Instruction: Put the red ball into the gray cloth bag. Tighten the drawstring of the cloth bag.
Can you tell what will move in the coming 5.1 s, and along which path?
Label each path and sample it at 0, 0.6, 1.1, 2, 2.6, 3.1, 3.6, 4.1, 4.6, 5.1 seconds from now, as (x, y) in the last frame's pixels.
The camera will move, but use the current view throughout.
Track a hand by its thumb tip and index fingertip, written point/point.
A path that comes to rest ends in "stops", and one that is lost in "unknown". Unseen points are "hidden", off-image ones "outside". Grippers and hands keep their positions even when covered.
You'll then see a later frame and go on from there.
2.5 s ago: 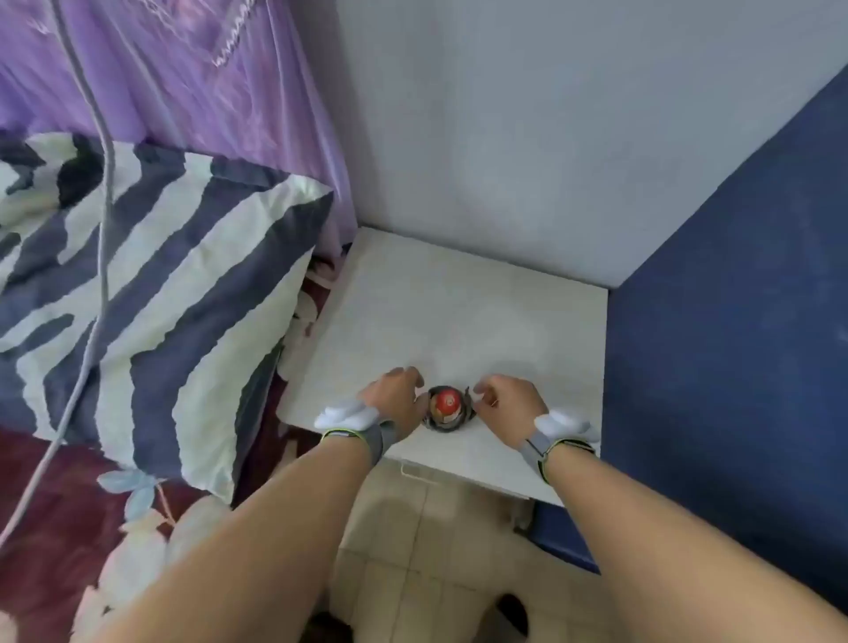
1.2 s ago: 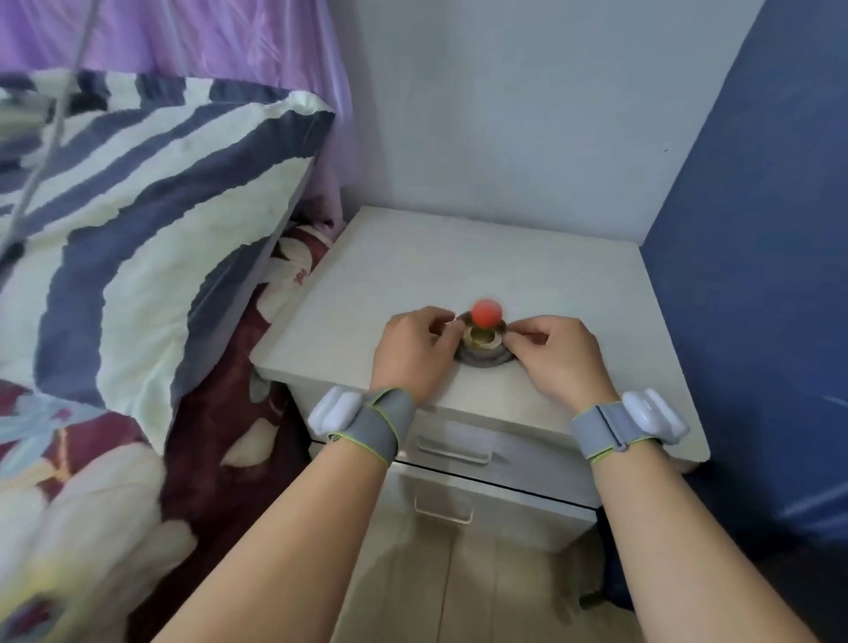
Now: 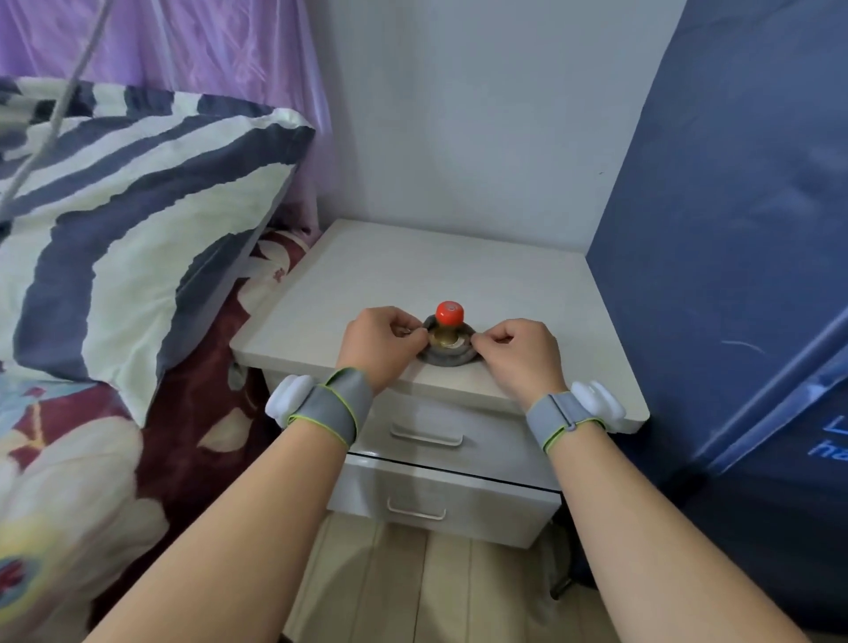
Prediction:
gray cloth drawstring bag: (449, 353) (449, 336) (453, 333) (452, 335) (452, 329) stops
left hand: (422, 332)/(424, 331) (418, 311)/(422, 310) (414, 297)/(425, 297) (411, 301)/(419, 301) (396, 277)/(403, 278) (404, 291)/(404, 279) (407, 286)/(406, 285) (407, 287)/(407, 281) (380, 272)/(382, 270) (371, 268)/(373, 270)
right hand: (477, 335)/(475, 344) (484, 313)/(487, 332) (503, 299)/(494, 297) (487, 321)/(478, 301) (507, 306)/(511, 301) (506, 304)/(504, 291) (504, 300)/(508, 291) (514, 294)/(519, 284) (537, 288)/(544, 278) (539, 272)/(544, 261)

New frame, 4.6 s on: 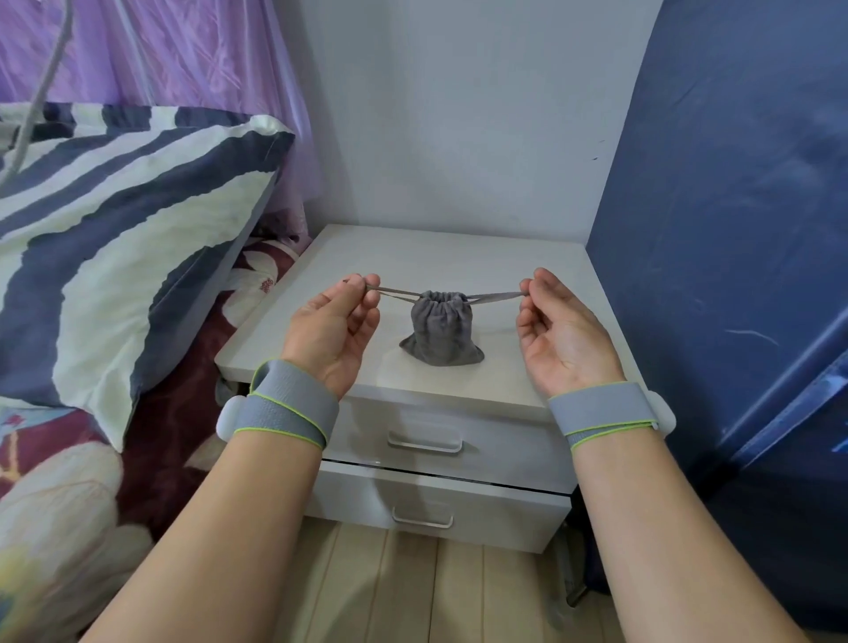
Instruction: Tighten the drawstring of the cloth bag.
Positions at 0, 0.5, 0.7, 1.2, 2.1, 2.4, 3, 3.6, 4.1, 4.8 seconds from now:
gray cloth drawstring bag: (441, 331) (439, 332) (433, 342) (428, 335) (430, 346) stops
left hand: (362, 278)/(364, 275) (353, 274)/(355, 276) (356, 275)/(358, 274) (348, 281)/(343, 283) (399, 233)/(404, 235) (433, 245)/(448, 236) (445, 261)/(448, 256) (449, 263)/(424, 252) (440, 283)/(449, 273) (427, 272)/(443, 272)
right hand: (527, 284)/(534, 274) (527, 268)/(532, 256) (523, 272)/(530, 260) (521, 290)/(535, 275) (503, 242)/(504, 239) (463, 245)/(453, 245) (462, 258)/(454, 253) (446, 270)/(434, 264) (461, 269)/(449, 270) (462, 279)/(456, 273)

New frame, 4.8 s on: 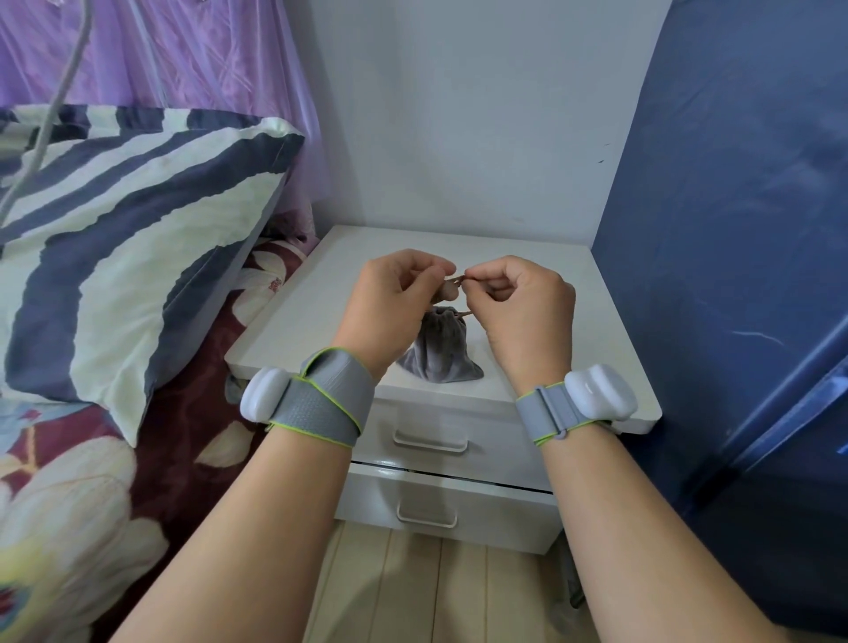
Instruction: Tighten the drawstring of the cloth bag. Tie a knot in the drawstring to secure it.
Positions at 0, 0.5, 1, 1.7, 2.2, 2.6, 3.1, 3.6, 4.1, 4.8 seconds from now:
left hand: (435, 273)/(451, 272) (444, 278)/(456, 270) (403, 266)/(416, 265) (385, 289)/(392, 284) (383, 296)/(384, 286) (380, 304)/(382, 293) (431, 265)/(440, 265) (455, 270)/(458, 272) (441, 277)/(440, 276) (429, 304)/(425, 312)
right hand: (470, 280)/(464, 273) (464, 273)/(460, 270) (485, 268)/(483, 265) (509, 285)/(511, 282) (512, 294)/(515, 289) (517, 299)/(520, 294) (497, 253)/(502, 252) (469, 286)/(452, 265) (462, 291)/(449, 289) (464, 295)/(456, 293)

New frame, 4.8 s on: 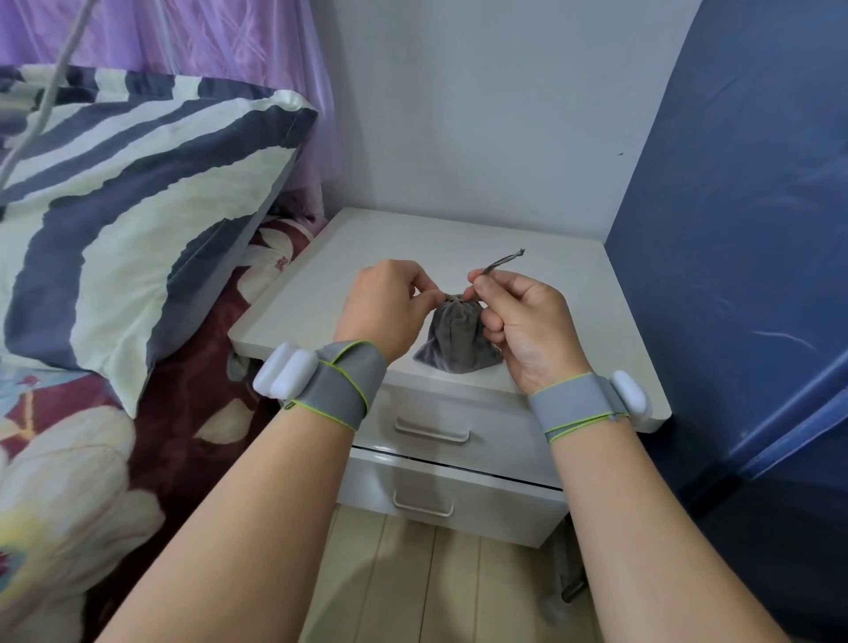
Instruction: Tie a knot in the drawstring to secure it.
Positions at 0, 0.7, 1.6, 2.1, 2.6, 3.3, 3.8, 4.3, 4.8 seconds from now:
left hand: (439, 289)/(434, 298) (455, 266)/(445, 291) (473, 256)/(457, 267) (442, 274)/(465, 265) (447, 278)/(451, 287) (446, 268)/(447, 310) (462, 292)/(473, 297) (461, 288)/(465, 300) (467, 288)/(471, 301)
right hand: (476, 281)/(468, 279) (466, 279)/(460, 286) (449, 291)/(448, 295) (465, 276)/(466, 292) (476, 276)/(472, 283) (475, 285)/(472, 281) (475, 291)/(476, 287) (475, 294)/(464, 282) (483, 291)/(478, 284)

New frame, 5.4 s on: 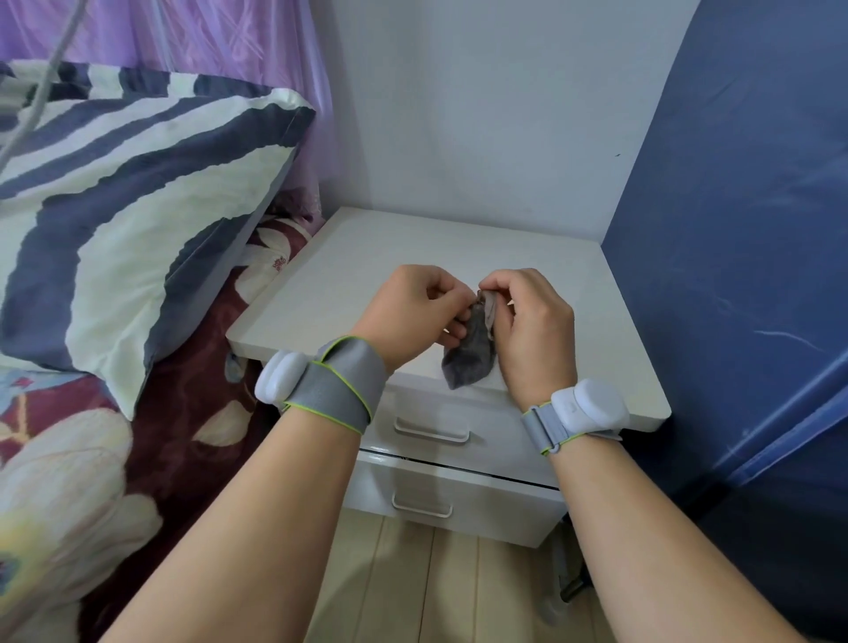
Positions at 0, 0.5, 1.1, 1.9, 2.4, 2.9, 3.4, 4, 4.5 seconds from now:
gray cloth drawstring bag: (470, 346) (475, 350) (476, 351) (475, 350) (474, 352) (473, 351) (475, 350) (474, 346) (465, 327)
left hand: (464, 295)/(469, 305) (468, 299)/(482, 297) (467, 303)/(476, 308) (451, 308)/(463, 309) (459, 312)/(458, 316) (459, 309)/(451, 317) (460, 311)/(453, 318) (449, 292)/(459, 306) (474, 341)/(460, 296)
right hand: (500, 293)/(487, 285) (500, 295)/(486, 289) (494, 295)/(485, 292) (494, 307)/(489, 303) (494, 308)/(493, 305) (491, 307)/(489, 307) (493, 306)/(500, 306) (493, 332)/(483, 296) (472, 334)/(479, 312)

